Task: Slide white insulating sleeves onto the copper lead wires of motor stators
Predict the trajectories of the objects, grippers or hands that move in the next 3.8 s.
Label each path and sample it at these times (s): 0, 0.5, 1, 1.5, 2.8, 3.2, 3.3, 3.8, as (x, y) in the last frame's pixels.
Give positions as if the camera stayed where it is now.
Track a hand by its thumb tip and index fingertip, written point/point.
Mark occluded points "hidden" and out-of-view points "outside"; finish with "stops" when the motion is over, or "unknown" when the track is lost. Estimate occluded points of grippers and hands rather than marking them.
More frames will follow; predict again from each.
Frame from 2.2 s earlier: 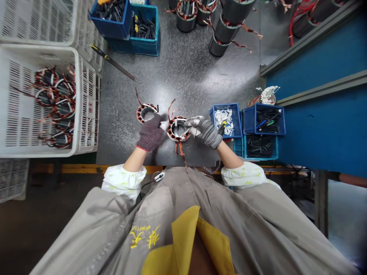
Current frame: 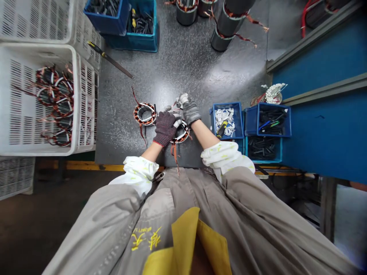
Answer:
copper-wound motor stator: (178, 130) (178, 130) (144, 135) (139, 128) stops
left hand: (178, 121)/(179, 118) (186, 141)/(181, 134) (155, 143)/(149, 140) (172, 130)/(170, 126) (174, 134)/(170, 129) unknown

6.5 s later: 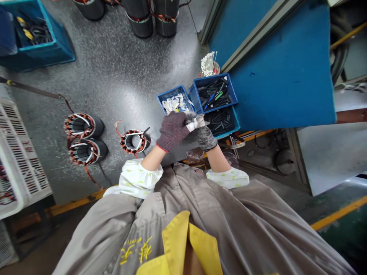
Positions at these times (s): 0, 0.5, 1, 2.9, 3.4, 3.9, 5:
copper-wound motor stator: (135, 142) (135, 142) (135, 142) (140, 143) (140, 142) (141, 143) (80, 35)
yellow and black handled scissors: (175, 121) (175, 121) (183, 117) hidden (124, 135) (126, 128) hidden

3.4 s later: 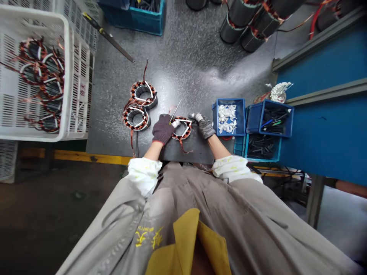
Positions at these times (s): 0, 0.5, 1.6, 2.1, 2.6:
copper-wound motor stator: (181, 128) (180, 129) (187, 14) stops
yellow and black handled scissors: (174, 115) (176, 111) hidden (187, 56) (227, 120)
left hand: (174, 123)/(169, 120) (177, 120)/(173, 117) (149, 85)/(158, 83) (193, 67)/(192, 75) (233, 103)/(231, 100)
right hand: (196, 108)/(189, 115) (175, 110)/(176, 107) (185, 102)/(182, 95) (185, 126)/(184, 119) (182, 126)/(181, 120)

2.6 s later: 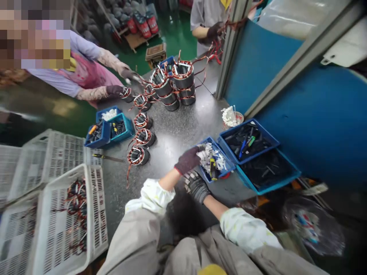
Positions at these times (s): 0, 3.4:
left hand: (203, 151)/(202, 147) (170, 189)/(176, 178)
right hand: (184, 186)/(181, 179) (192, 174)/(191, 176)

